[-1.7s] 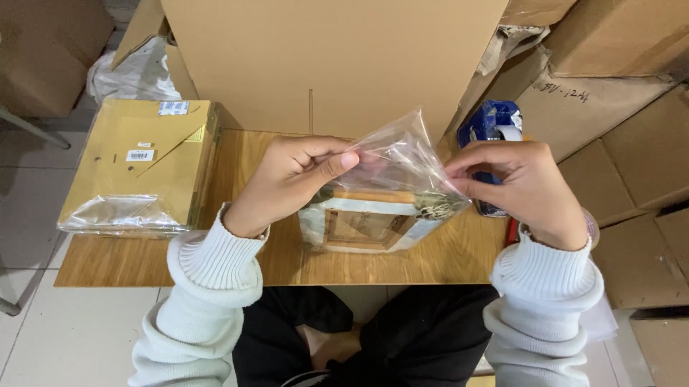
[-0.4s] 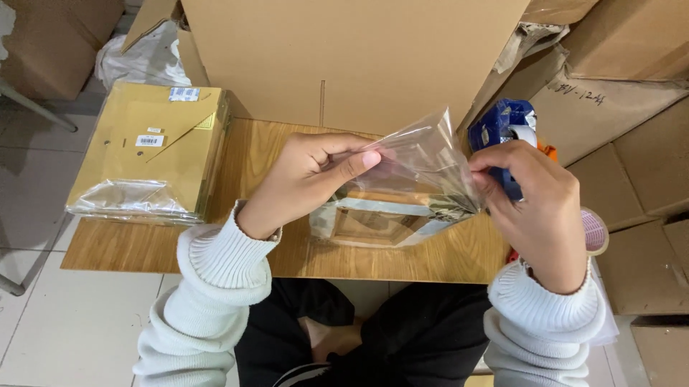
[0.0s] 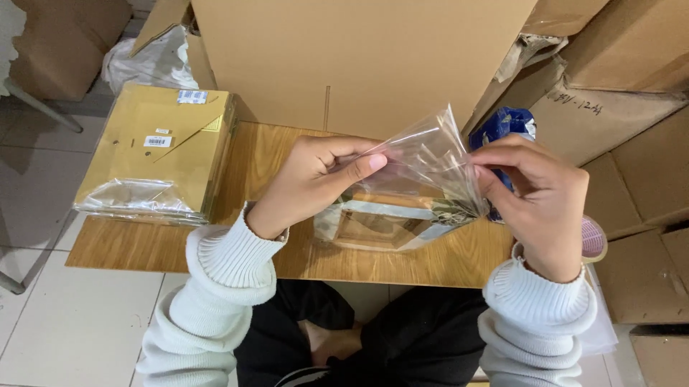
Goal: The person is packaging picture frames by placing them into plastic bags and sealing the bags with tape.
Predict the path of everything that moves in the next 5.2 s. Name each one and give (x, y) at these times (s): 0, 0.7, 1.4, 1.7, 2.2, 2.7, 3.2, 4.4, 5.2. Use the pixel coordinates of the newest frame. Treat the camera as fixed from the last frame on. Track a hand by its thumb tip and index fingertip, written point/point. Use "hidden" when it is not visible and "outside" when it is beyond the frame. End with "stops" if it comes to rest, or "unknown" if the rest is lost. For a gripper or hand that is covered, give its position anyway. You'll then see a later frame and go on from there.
left hand: (382, 161)/(400, 154) (381, 164)/(395, 152) (384, 167)/(397, 152) (384, 167)/(397, 155) (384, 171)/(395, 156) (384, 169)/(397, 155) (385, 175)/(401, 158) (419, 155)/(434, 146) (434, 189)/(444, 126)
right hand: (472, 167)/(469, 160) (501, 202)/(440, 181) (475, 221)/(433, 201) (470, 210)/(441, 170) (479, 181)/(454, 154) (480, 183)/(452, 182) (519, 203)/(428, 195) (483, 206)/(420, 192) (498, 190)/(424, 177)

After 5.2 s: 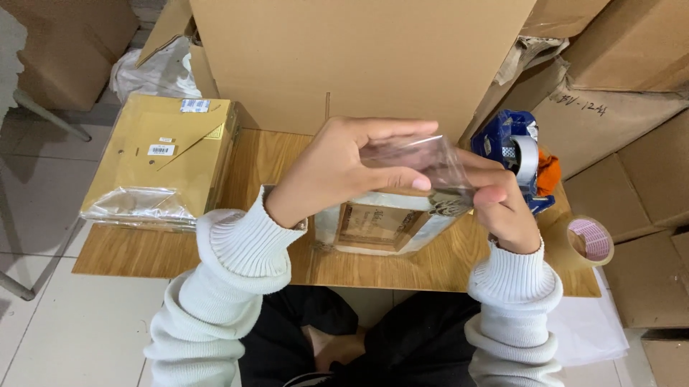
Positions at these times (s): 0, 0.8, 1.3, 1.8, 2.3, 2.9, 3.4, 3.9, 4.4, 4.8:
picture frame in clear plastic bag: (382, 220) (389, 217) (384, 221) (380, 219) (382, 220) (383, 219) (386, 227) (385, 227) (385, 228) (378, 168)
left hand: (428, 190)/(438, 128) (427, 165)/(434, 152) (426, 169)/(424, 163) (367, 190)/(369, 130) (349, 203)/(333, 158) (330, 182)/(330, 161) (375, 169)/(374, 160) (372, 170)/(375, 161) (341, 199)/(347, 167) (346, 93)/(349, 85)
right hand: (492, 191)/(421, 179) (431, 180)/(451, 134) (456, 152)/(434, 117) (432, 173)/(444, 157) (442, 168)/(457, 157) (440, 171)/(455, 156) (441, 182)/(455, 166) (462, 197)/(464, 165) (459, 187)/(464, 176) (452, 98)/(450, 97)

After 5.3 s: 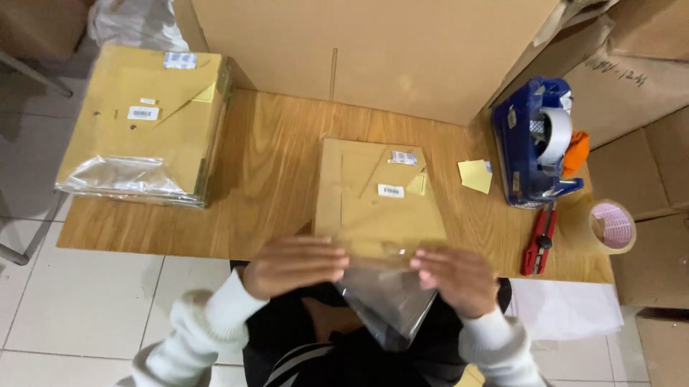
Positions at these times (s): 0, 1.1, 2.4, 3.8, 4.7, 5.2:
left hand: (335, 276)/(343, 271) (329, 281)/(335, 276) (348, 309)/(351, 297) (355, 285)/(352, 279) (342, 287)/(356, 287) (352, 292)/(357, 284)
right hand: (417, 280)/(418, 275) (391, 295)/(390, 291) (382, 316)/(381, 300) (377, 294)/(387, 292) (383, 295)/(377, 297) (381, 290)/(379, 282)

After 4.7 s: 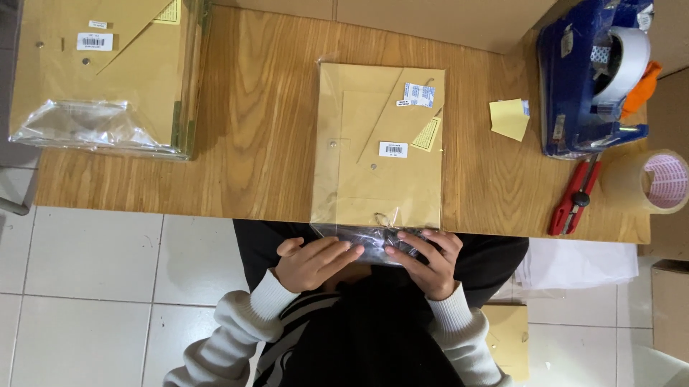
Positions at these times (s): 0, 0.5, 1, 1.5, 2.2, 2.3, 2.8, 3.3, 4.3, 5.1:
left hand: (347, 244)/(362, 247) (359, 252)/(364, 243) (332, 236)/(331, 229) (342, 251)/(341, 233) (357, 251)/(362, 244) (359, 254)/(361, 243) (353, 222)/(351, 211) (350, 210)/(347, 199) (333, 193)/(343, 186) (342, 187)/(346, 186)
right hand: (392, 251)/(386, 253) (390, 250)/(389, 241) (393, 251)/(388, 242) (399, 246)/(388, 240) (398, 249)/(393, 234) (396, 245)/(399, 226) (407, 225)/(407, 213) (399, 207)/(406, 201) (399, 202)/(404, 197) (399, 199)/(406, 194)

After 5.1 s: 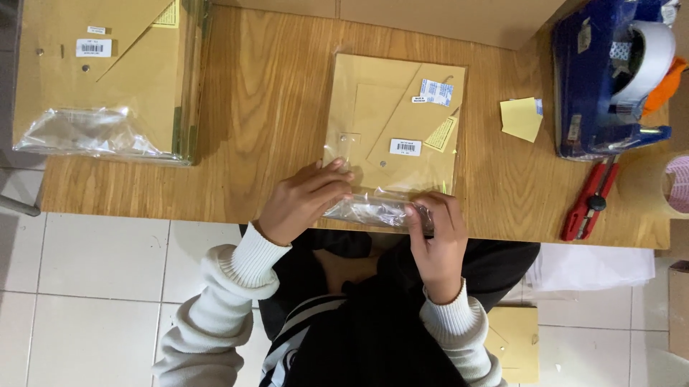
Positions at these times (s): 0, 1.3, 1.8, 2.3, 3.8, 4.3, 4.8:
left hand: (349, 192)/(353, 192) (357, 189)/(348, 187) (360, 189)/(353, 189) (363, 193)/(360, 180) (398, 230)/(408, 211) (392, 223)/(408, 220) (393, 223)/(407, 216)
right hand: (408, 205)/(415, 200) (411, 191)/(415, 195) (407, 192)/(414, 193) (404, 194)/(426, 171) (425, 227)/(435, 224) (434, 224)/(432, 233) (439, 227)/(443, 220)

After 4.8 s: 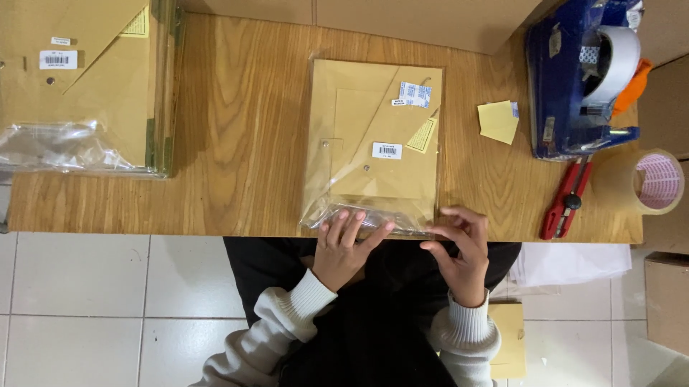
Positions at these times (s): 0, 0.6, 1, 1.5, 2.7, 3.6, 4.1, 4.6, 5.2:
left hand: (379, 230)/(393, 223) (381, 229)/(392, 220) (379, 230)/(393, 216) (331, 213)/(322, 181) (331, 210)/(329, 203) (334, 209)/(362, 200) stops
right hand: (424, 234)/(427, 227) (437, 229)/(426, 223) (403, 207)/(407, 186) (390, 210)/(392, 197) (400, 198)/(396, 198) (405, 190)/(415, 193) (408, 227)/(435, 213) (431, 230)/(432, 223) (441, 226)/(439, 225)

